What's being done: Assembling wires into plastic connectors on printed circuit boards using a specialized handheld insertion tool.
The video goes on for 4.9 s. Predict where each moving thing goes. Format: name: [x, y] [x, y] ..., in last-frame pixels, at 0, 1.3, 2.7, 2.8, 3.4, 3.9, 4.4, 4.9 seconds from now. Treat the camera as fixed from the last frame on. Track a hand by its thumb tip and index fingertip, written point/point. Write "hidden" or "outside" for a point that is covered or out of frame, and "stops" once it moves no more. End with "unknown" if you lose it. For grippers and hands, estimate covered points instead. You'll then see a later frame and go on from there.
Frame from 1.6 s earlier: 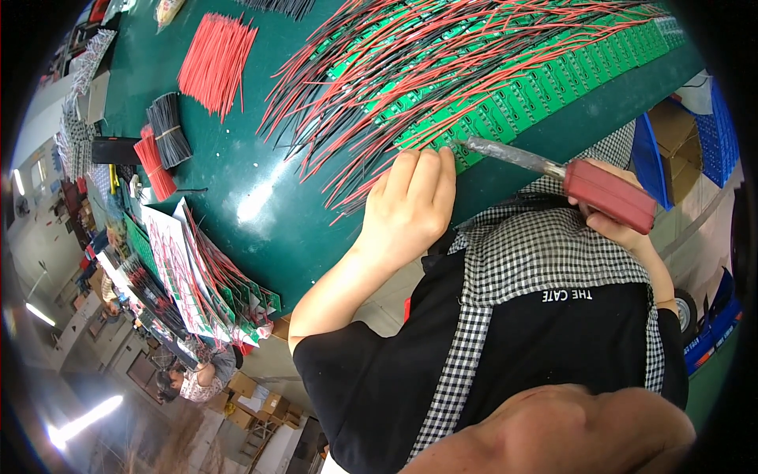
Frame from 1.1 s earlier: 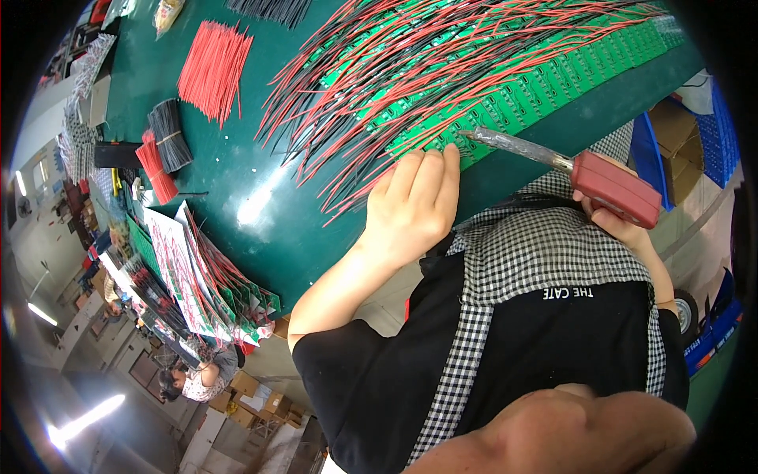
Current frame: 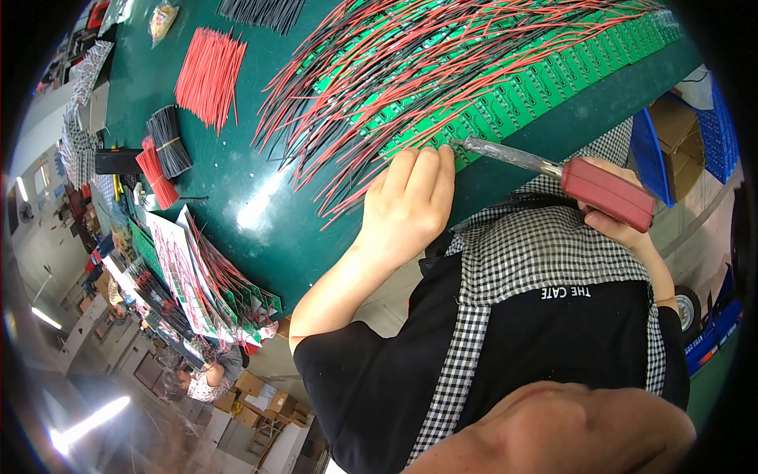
red soldering gun: [596, 191] [604, 187] [613, 181] [613, 181] [606, 185] [618, 181] [614, 184] [622, 185]
left hand: [431, 179]/[445, 149] [444, 165]/[451, 140] [428, 167]/[443, 141] [436, 161]/[448, 137] [448, 156]/[458, 130] [448, 153]/[455, 128] [460, 145]/[468, 119] [459, 146]/[466, 120]
right hand: [582, 225]/[580, 156] [592, 222]/[587, 156] [601, 214]/[591, 144] [601, 214]/[590, 144] [590, 217]/[592, 147] [602, 215]/[595, 144] [599, 215]/[599, 147] [608, 215]/[603, 144]

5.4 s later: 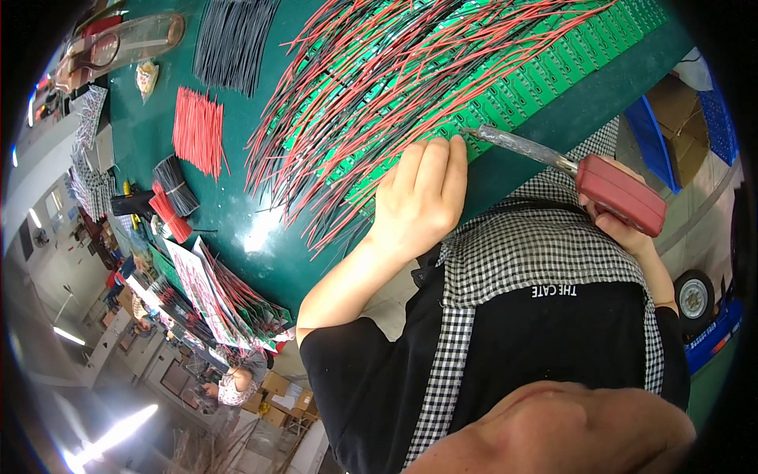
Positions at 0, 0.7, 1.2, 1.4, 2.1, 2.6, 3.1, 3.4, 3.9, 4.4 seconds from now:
red soldering gun: [610, 191] [620, 191] [617, 187] [623, 194] [629, 191] [650, 168] [668, 178] [668, 176] [665, 138] [610, 162]
small bunch of black wires: hidden hidden hidden hidden hidden hidden [237, 36] [210, 52] [478, 160] [511, 175]
right hand: [597, 224]/[588, 151] [602, 226]/[596, 157] [605, 223]/[598, 148] [606, 227]/[603, 151] [609, 227]/[600, 167] [631, 200]/[626, 144] [650, 203]/[649, 145] [650, 199]/[652, 143] [632, 152]/[643, 103] [600, 174]/[620, 118]

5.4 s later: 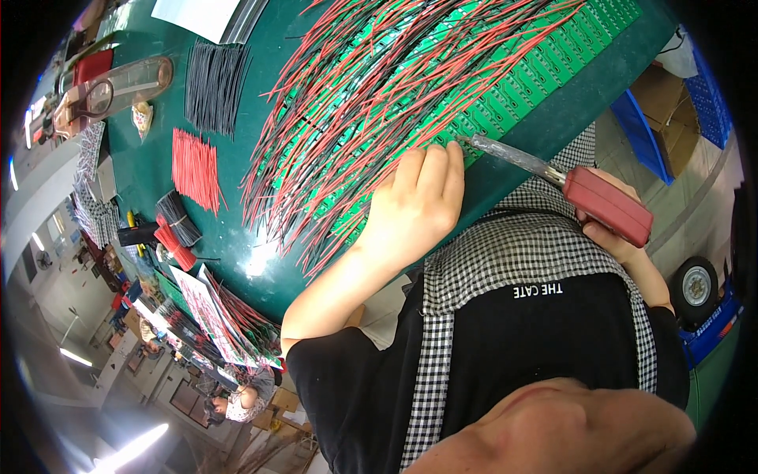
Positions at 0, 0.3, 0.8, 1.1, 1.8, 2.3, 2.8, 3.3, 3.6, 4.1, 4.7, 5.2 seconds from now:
red soldering gun: [598, 201] [605, 196] [598, 198] [603, 198] [609, 196] [602, 195] [607, 197] [617, 192] [613, 198] [610, 197] [625, 195] [616, 199]
right hand: [583, 231]/[581, 167] [589, 228]/[582, 160] [585, 232]/[581, 164] [585, 231]/[583, 171] [593, 230]/[589, 160] [588, 227]/[586, 165] [591, 230]/[589, 162] [603, 224]/[597, 154] [600, 230]/[594, 162] [588, 229]/[591, 164] [609, 224]/[604, 155] [601, 228]/[604, 163]

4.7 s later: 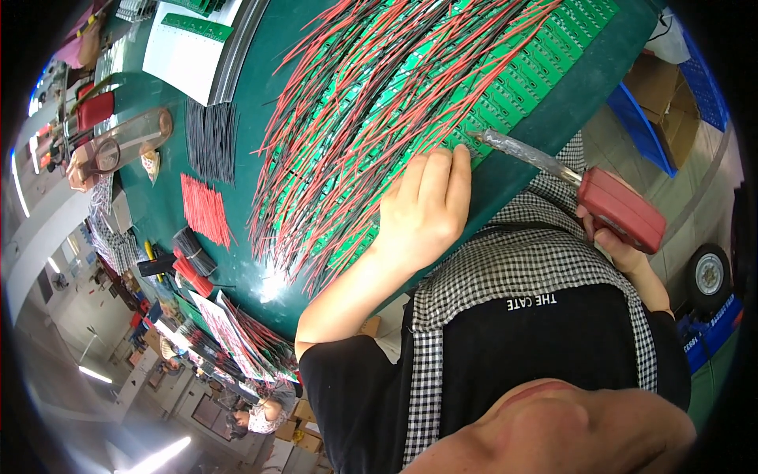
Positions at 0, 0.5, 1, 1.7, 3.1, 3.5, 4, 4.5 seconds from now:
red soldering gun: [612, 205] [602, 210] [616, 208] [616, 208] [620, 199] [620, 199] [614, 205] [629, 195]
left hand: [446, 176]/[459, 149] [444, 177]/[456, 149] [448, 180]/[453, 150] [446, 181]/[449, 150] [451, 168]/[464, 137] [459, 157]/[472, 128] stops
right hand: [596, 237]/[591, 164] [588, 241]/[590, 174] [598, 241]/[594, 169] [596, 242]/[593, 174] [602, 234]/[597, 163] [607, 230]/[598, 162] [593, 236]/[604, 170] [616, 229]/[602, 171]

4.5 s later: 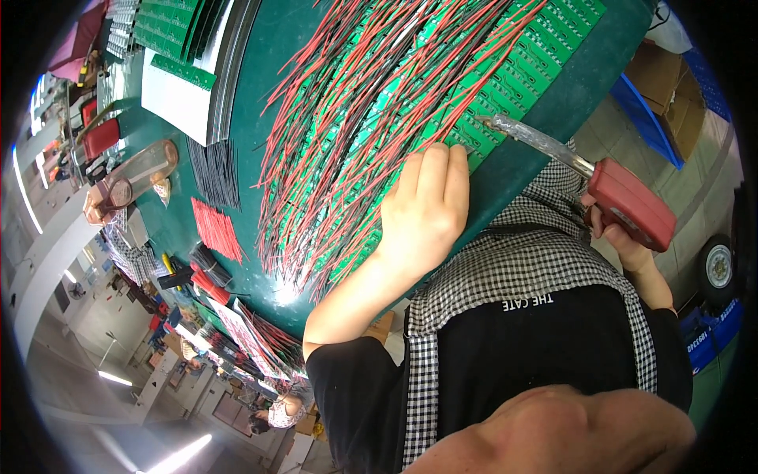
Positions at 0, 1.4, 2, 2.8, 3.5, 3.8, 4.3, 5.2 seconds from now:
red soldering gun: [622, 199] [629, 198] [622, 206] [635, 194] [638, 195] [644, 186] [636, 190] [656, 174]
small bunch of black wires: hidden hidden hidden hidden hidden [492, 115] [507, 109] [541, 99]
left hand: [449, 173]/[455, 145] [465, 160]/[473, 128] [458, 157]/[472, 125] [473, 149]/[482, 117] [474, 147]/[481, 116] [476, 129]/[484, 111] [477, 128]/[491, 102] [505, 124]/[521, 90]
right hand: [606, 236]/[594, 174] [612, 232]/[605, 161] [598, 240]/[608, 166] [616, 225]/[614, 156] [617, 232]/[611, 166] [630, 217]/[613, 165] [619, 218]/[617, 160] [644, 207]/[624, 155]

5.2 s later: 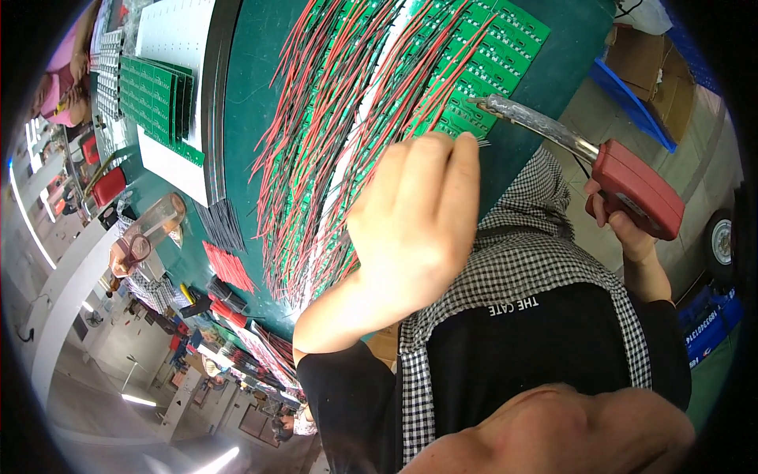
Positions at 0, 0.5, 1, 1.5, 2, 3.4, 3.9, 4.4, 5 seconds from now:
red soldering gun: [628, 184] [620, 193] [616, 193] [641, 181] [627, 194] [638, 185] [624, 195] [636, 193] [641, 194]
left hand: [448, 171]/[458, 140] [450, 156]/[455, 129] [451, 152]/[451, 130] [451, 146]/[462, 123] [453, 146]/[462, 121] [459, 126]/[469, 103] [461, 133]/[470, 107] [458, 138]/[468, 111] [462, 142]/[466, 110]
right hand: [612, 221]/[595, 165] [605, 227]/[598, 156] [597, 223]/[600, 161] [623, 216]/[611, 150] [613, 225]/[604, 157] [617, 219]/[612, 142] [608, 224]/[606, 150] [621, 223]/[619, 149] [622, 219]/[609, 167]

